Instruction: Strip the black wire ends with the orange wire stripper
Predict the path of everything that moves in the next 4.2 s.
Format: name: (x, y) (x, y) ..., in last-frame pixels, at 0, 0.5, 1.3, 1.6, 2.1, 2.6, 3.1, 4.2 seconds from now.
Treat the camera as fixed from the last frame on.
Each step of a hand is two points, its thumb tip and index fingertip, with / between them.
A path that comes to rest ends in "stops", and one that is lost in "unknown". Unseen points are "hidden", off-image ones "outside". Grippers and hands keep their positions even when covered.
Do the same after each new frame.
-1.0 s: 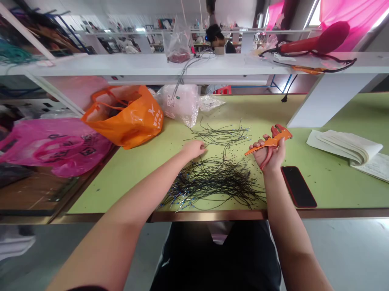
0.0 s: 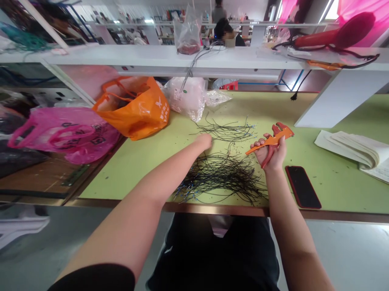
orange wire stripper: (273, 141) (272, 141) (265, 142) (258, 147) stops
black wire with blue tip: hidden (216, 124) (190, 137) (196, 145) (199, 151) (199, 155) (196, 160) (207, 165)
left hand: (214, 145)/(211, 143) (212, 127)/(214, 128) (175, 149)/(180, 144) (174, 158)/(178, 153) (182, 162)/(184, 158) (185, 166)/(187, 163) (191, 170)/(188, 162) (229, 149)/(234, 148)
right hand: (284, 134)/(268, 137) (283, 134)/(268, 137) (258, 141)/(258, 138) (252, 148)/(251, 141) (255, 146)/(252, 141) (258, 146)/(254, 140) (257, 146)/(255, 142) (248, 149)/(249, 146)

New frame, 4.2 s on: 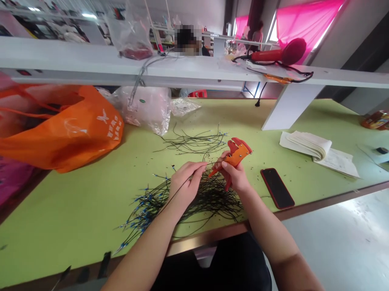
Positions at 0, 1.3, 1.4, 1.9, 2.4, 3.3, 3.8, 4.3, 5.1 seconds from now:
orange wire stripper: (233, 159) (219, 173) (218, 173) (216, 172) (216, 172) (215, 175) (212, 174) (261, 156) (212, 173)
black wire with blue tip: (176, 192) (167, 208) (165, 205) (160, 204) (161, 203) (160, 208) (155, 200) (89, 209) (166, 230)
left hand: (202, 167)/(207, 165) (190, 168)/(195, 166) (190, 166)/(193, 164) (188, 162)/(189, 161) (189, 162)/(190, 161) (191, 163)/(189, 160) (185, 158)/(180, 159) (137, 150)/(153, 152) (197, 175)/(199, 172)
right hand: (222, 164)/(224, 159) (220, 180)/(212, 187) (219, 180)/(211, 187) (217, 177)/(209, 185) (216, 176)/(208, 184) (214, 175)/(207, 183) (212, 178)/(206, 182) (271, 149)/(253, 154) (217, 175)/(200, 178)

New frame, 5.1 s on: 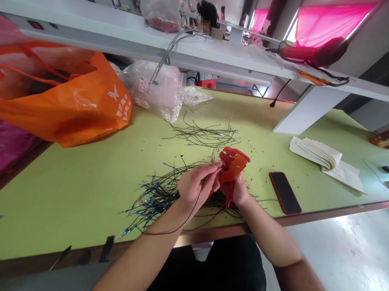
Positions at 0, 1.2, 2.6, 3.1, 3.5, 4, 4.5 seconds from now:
orange wire stripper: (230, 171) (236, 169) (236, 172) (253, 159) (273, 155) (272, 153) (270, 154)
black wire with blue tip: (184, 224) (177, 235) (183, 239) (176, 209) (187, 200) hidden hidden
left hand: (216, 170)/(220, 167) (223, 183)/(227, 182) (224, 182)/(227, 183) (218, 165)/(210, 162) (235, 170)/(241, 180) (207, 150)/(206, 150) (200, 128)/(199, 128)
right hand: (238, 173)/(216, 173) (244, 175)/(222, 169) (238, 181)/(223, 179) (253, 160)/(244, 156) (276, 150)/(268, 149) (275, 149)/(268, 149) (271, 148)/(264, 148)

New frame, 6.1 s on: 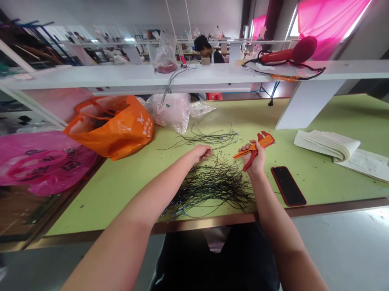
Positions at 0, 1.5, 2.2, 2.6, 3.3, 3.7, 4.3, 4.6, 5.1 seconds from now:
orange wire stripper: (257, 146) (263, 147) (266, 148) (263, 148) (263, 148) (261, 148) (240, 152) (236, 155) (231, 157)
black wire with blue tip: hidden hidden hidden hidden (205, 141) (201, 116) (179, 141) (180, 151) (181, 164)
left hand: (213, 147)/(213, 150) (211, 161)/(210, 166) (203, 155)/(206, 154) (201, 149)/(203, 151) (207, 145)/(208, 148) (201, 115)/(202, 114) (159, 142)/(158, 144) (163, 157)/(164, 157) (184, 158)/(187, 153)
right hand: (257, 141)/(253, 143) (262, 143)/(261, 143) (267, 144)/(265, 144) (263, 143)/(263, 144) (262, 144)/(261, 144) (261, 144)/(259, 144) (237, 149)/(235, 148) (231, 154)/(232, 150) (228, 158)/(225, 154)

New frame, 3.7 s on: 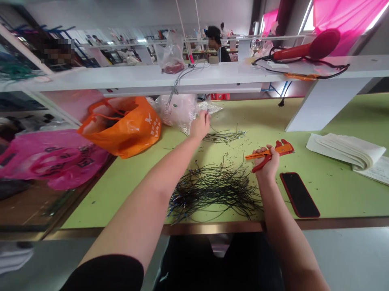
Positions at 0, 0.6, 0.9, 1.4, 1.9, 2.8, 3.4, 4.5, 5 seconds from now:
orange wire stripper: (271, 153) (248, 157) (243, 160) (238, 162) (227, 174) (231, 176) (219, 202) (234, 171) (226, 170)
black wire with blue tip: (207, 117) (185, 144) (185, 154) (186, 168) (172, 173) (166, 190) (140, 206) (188, 174) (172, 168)
left hand: (208, 116)/(209, 115) (165, 145)/(164, 146) (168, 160)/(169, 159) (190, 162)/(193, 156) (169, 172)/(170, 165) (166, 184)/(172, 177) (143, 199)/(151, 191) (219, 169)/(215, 168) (203, 158)/(200, 158)
right hand: (271, 148)/(269, 148) (244, 154)/(243, 153) (238, 159)/(239, 154) (235, 163)/(232, 158) (221, 186)/(214, 171) (222, 189)/(218, 178) (222, 220)/(212, 222) (227, 173)/(225, 171) (222, 172)/(219, 176)

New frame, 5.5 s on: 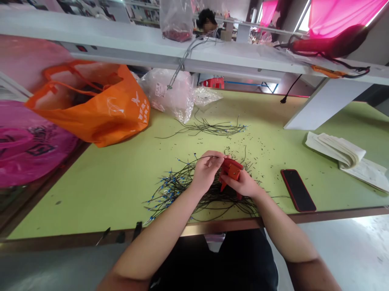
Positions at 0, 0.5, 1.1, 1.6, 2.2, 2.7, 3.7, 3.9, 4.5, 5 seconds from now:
orange wire stripper: (242, 165) (248, 163) (272, 154) (243, 163) (237, 168) (236, 168) (234, 171) (234, 171) (262, 152) (237, 162)
black wire with blue tip: (181, 169) (168, 158) (179, 163) (178, 164) (178, 166) (179, 172) (177, 169) (177, 168) (161, 163) (193, 199)
left hand: (224, 159)/(221, 158) (208, 150)/(203, 148) (216, 154)/(210, 154) (217, 154)/(214, 154) (214, 153)/(215, 157) (214, 154)/(216, 158) (212, 153)/(213, 157) (213, 154)/(214, 157) (188, 142)/(189, 146) (224, 166)/(228, 164)

